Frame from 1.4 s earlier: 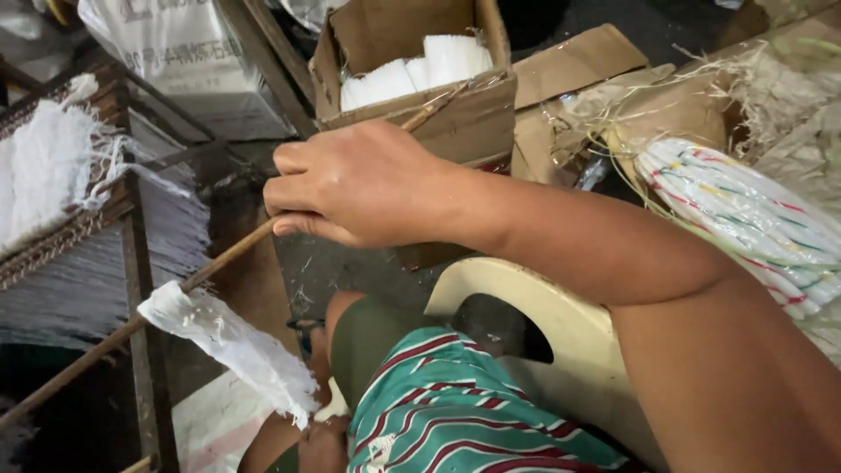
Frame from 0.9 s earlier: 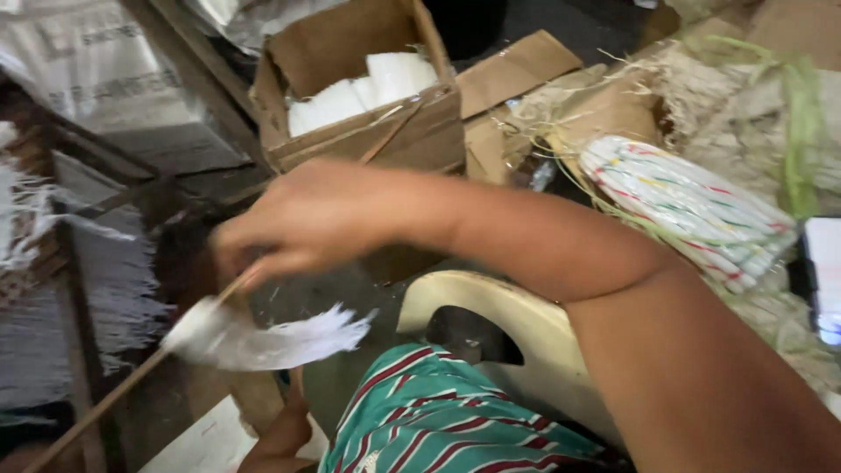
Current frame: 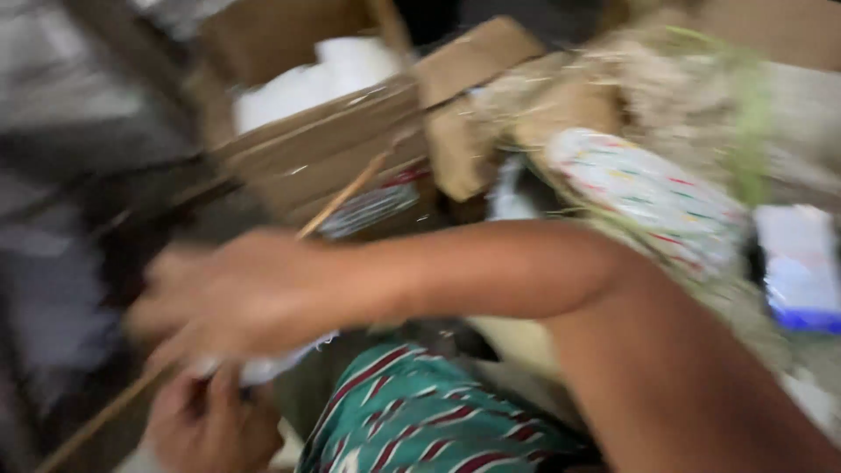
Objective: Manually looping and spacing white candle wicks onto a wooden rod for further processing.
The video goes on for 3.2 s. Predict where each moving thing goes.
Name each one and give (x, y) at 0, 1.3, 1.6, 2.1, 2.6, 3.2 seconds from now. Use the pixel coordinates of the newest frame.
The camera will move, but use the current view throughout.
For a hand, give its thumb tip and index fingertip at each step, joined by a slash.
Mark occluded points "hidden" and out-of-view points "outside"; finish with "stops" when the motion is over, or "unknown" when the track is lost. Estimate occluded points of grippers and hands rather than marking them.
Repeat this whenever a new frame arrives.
wooden rod: (197, 335) (171, 360) (186, 341) (178, 345) (195, 352) (185, 347)
left hand: (251, 401)/(237, 350) (232, 360)/(203, 347) (183, 378)/(200, 351) (208, 365)/(215, 350) (214, 376)/(216, 361) (184, 391)/(185, 373)
right hand: (181, 364)/(181, 346) (192, 324)/(198, 326) (209, 339)/(225, 305) (206, 328)/(213, 311) (208, 350)/(230, 319) (226, 304)/(191, 313)

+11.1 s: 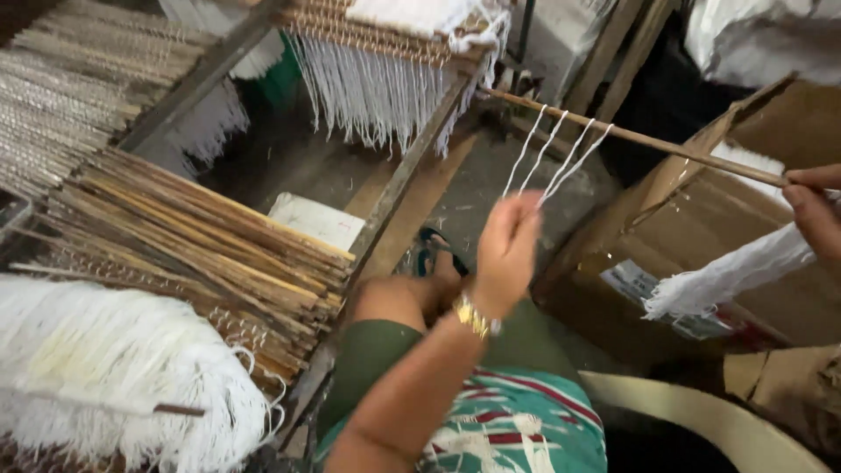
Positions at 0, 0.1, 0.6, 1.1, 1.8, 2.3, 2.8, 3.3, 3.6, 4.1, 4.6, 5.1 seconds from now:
wooden rod: hidden (668, 166) (641, 198) (634, 217) (632, 218) (615, 217) (610, 215) (596, 210) (595, 208) (580, 197) (570, 182) (611, 156)
bundle of white candle wicks: hidden (715, 287) (679, 287) (663, 285) (672, 293) (658, 285) (661, 295) (654, 294) (661, 293) (655, 292) (648, 291) (687, 275)
left hand: (528, 218)/(538, 206) (554, 196)/(574, 155) (650, 235)/(651, 239) (670, 255)/(667, 246) (622, 230)/(630, 230) (644, 245)/(641, 231) (672, 273)/(661, 252) (655, 254)/(652, 245) (614, 242)/(616, 232) (601, 227)/(594, 221) (519, 179)/(530, 195) (489, 228)/(501, 261)

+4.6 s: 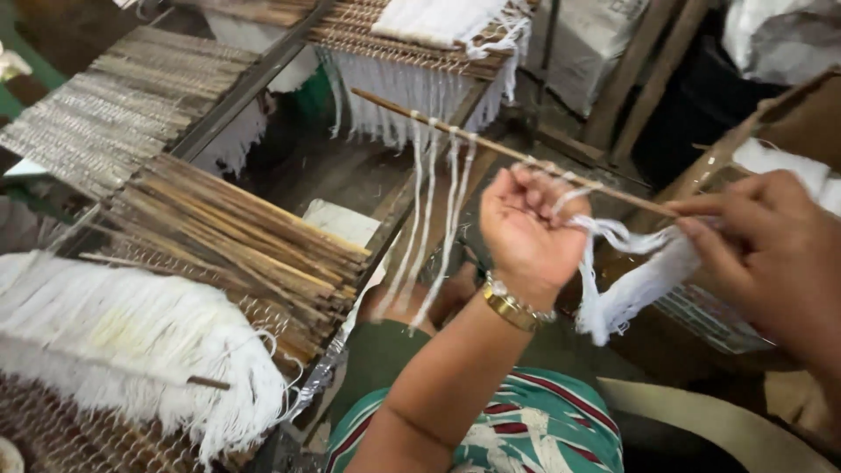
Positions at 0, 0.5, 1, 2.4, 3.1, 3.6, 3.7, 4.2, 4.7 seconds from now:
wooden rod: (565, 175) (614, 151) (606, 157) (579, 196) (577, 193) (566, 194) (565, 192) (545, 180) (547, 169)
bundle of white candle wicks: (644, 282) (693, 270) (675, 257) (651, 277) (679, 284) (649, 298) (656, 294) (645, 287) (664, 274)
left hand: (512, 172)/(522, 187) (492, 223)/(504, 255) (589, 268)/(605, 268) (650, 242)/(656, 234) (617, 226)/(628, 227) (603, 230)/(610, 227) (600, 235)/(610, 231) (574, 206)/(586, 228) (527, 177)/(532, 194)
right hand: (685, 222)/(674, 200) (750, 193)/(741, 181) (730, 191)/(725, 178) (703, 228)/(680, 222) (683, 230)/(705, 239) (683, 237)/(691, 237) (680, 238)/(686, 227) (674, 234)/(657, 211) (684, 208)/(688, 193)

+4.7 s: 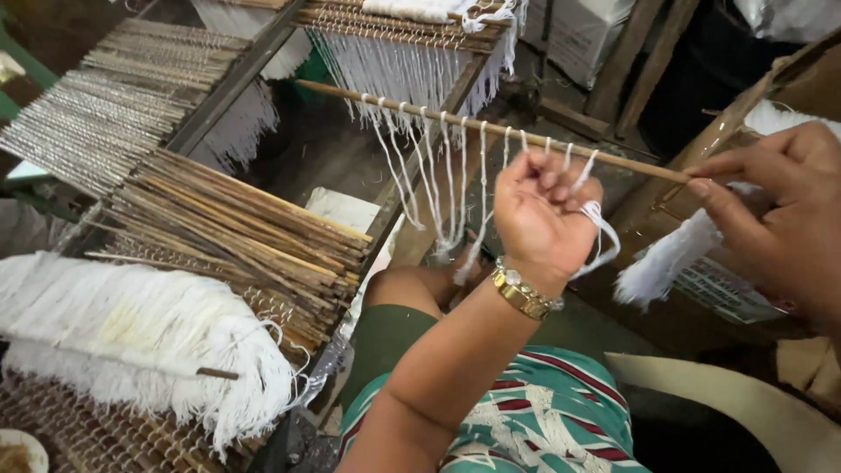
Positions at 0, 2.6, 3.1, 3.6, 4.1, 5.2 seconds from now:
wooden rod: (552, 145) hidden hidden (621, 121) (635, 137) (562, 174)
bundle of white candle wicks: (677, 250) hidden hidden (761, 245) (765, 257) (679, 271)
left hand: (531, 153)/(537, 171) (417, 140)/(425, 99) (446, 153)/(455, 104) (561, 258)/(556, 213) (544, 169)/(556, 112) (701, 245)/(681, 226)

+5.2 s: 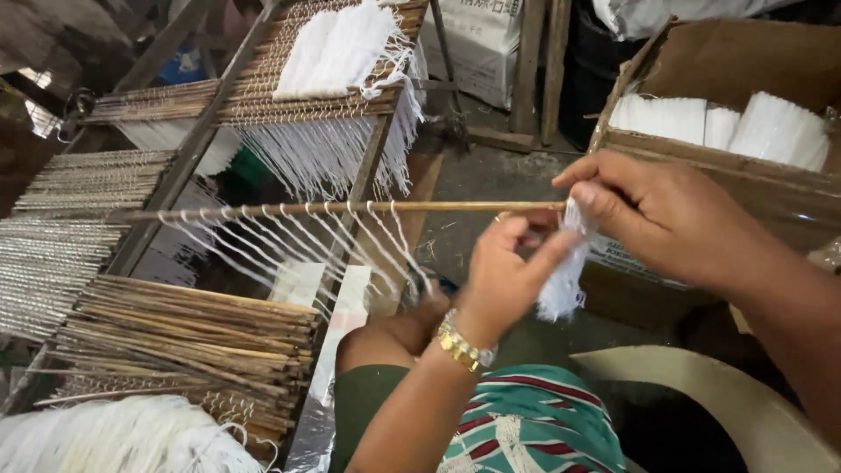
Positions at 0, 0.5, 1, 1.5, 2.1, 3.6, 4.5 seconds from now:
wooden rod: (447, 206) (421, 191) (407, 193) (406, 191) (422, 186) (418, 175) (459, 157)
bundle of white candle wicks: (566, 263) (558, 266) (561, 256) (558, 262) (565, 268) (557, 259) (573, 225)
left hand: (573, 236)/(560, 223) (557, 230)/(558, 219) (539, 232)/(558, 218) (542, 231)/(550, 222) (580, 247)/(545, 214) (451, 199)/(458, 221) (504, 277)/(525, 306)
right hand: (583, 191)/(562, 189) (570, 206)/(556, 189) (555, 209)/(587, 209) (576, 194)/(585, 206) (579, 187)/(580, 211) (570, 198)/(581, 198) (589, 156)/(583, 149)

